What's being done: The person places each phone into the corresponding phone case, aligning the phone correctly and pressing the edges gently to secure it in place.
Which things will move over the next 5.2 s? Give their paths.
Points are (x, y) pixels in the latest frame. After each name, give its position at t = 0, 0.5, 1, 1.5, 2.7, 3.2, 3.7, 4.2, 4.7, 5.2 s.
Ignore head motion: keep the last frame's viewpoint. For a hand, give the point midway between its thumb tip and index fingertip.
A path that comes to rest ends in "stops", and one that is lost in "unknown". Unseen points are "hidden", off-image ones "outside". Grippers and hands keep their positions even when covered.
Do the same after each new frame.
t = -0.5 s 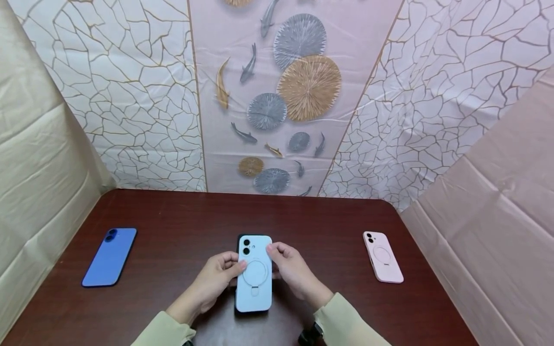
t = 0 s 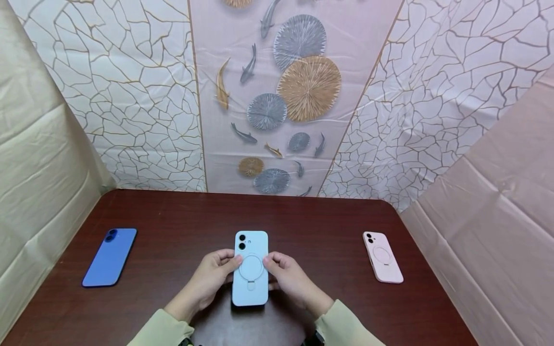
phone in light blue case: (251, 268) (251, 265) (258, 254) (257, 253) (251, 249) (250, 246) (255, 247) (278, 258) (294, 259) (299, 258)
left hand: (250, 256) (251, 254) (255, 263) (254, 262) (248, 257) (248, 258) (254, 259) (274, 261) (292, 266) (297, 266)
right hand: (267, 261) (267, 257) (274, 249) (273, 248) (265, 258) (263, 268) (270, 262) (291, 249) (305, 251) (312, 246)

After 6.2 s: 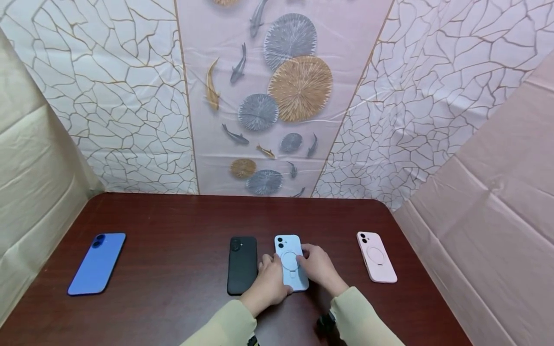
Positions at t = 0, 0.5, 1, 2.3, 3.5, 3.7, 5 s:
left hand: (289, 268) (290, 268) (290, 269) (269, 256) (113, 259) stops
right hand: (303, 250) (302, 247) (302, 248) (311, 241) (370, 249) (372, 251) (377, 248)

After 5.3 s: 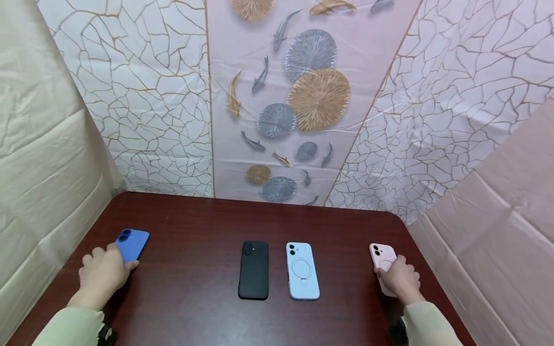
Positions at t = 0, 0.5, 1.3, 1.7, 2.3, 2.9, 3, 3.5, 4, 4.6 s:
blue phone: (124, 256) (128, 254) (134, 255) (136, 258) (145, 261) (176, 260) (180, 260) (201, 263) (219, 267) (225, 268)
pink phone case: (387, 266) (387, 264) (386, 265) (386, 265) (385, 263) (350, 249) (340, 248) (293, 252) (257, 262) (250, 268)
left hand: (131, 255) (135, 256) (133, 247) (137, 247) (145, 245) (176, 250) (181, 250) (199, 255) (215, 259) (229, 260)
right hand: (393, 264) (393, 262) (400, 257) (401, 256) (399, 250) (364, 237) (353, 235) (306, 238) (272, 246) (263, 254)

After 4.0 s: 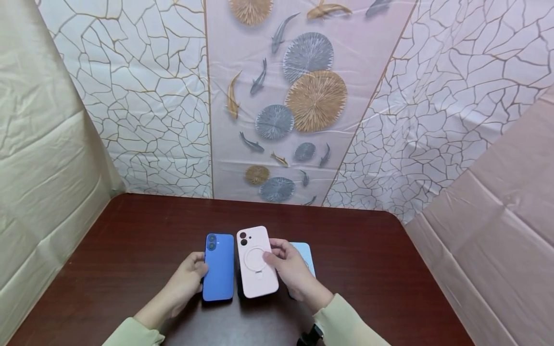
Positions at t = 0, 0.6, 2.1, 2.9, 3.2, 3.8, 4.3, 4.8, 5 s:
pink phone case: (257, 261) (249, 267) (235, 265) (236, 268) (236, 268) (237, 271) (238, 274) stops
left hand: (215, 259) (229, 260) (233, 257) (233, 259) (234, 260) (235, 262) (237, 264) stops
right hand: (271, 245) (263, 254) (256, 260) (255, 258) (257, 247) (255, 250) (258, 242) (259, 245) (261, 246)

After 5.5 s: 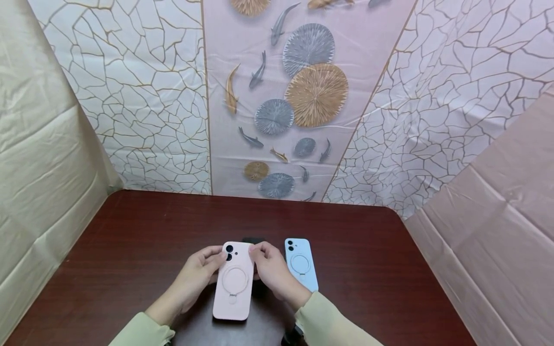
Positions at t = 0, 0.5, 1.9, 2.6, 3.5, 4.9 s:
pink phone case: (234, 281) (229, 284) (236, 270) (232, 265) (228, 260) (218, 264)
left hand: (234, 251) (230, 250) (237, 271) (232, 266) (228, 259) (212, 254)
right hand: (255, 248) (248, 251) (257, 242) (247, 251) (241, 263) (236, 258)

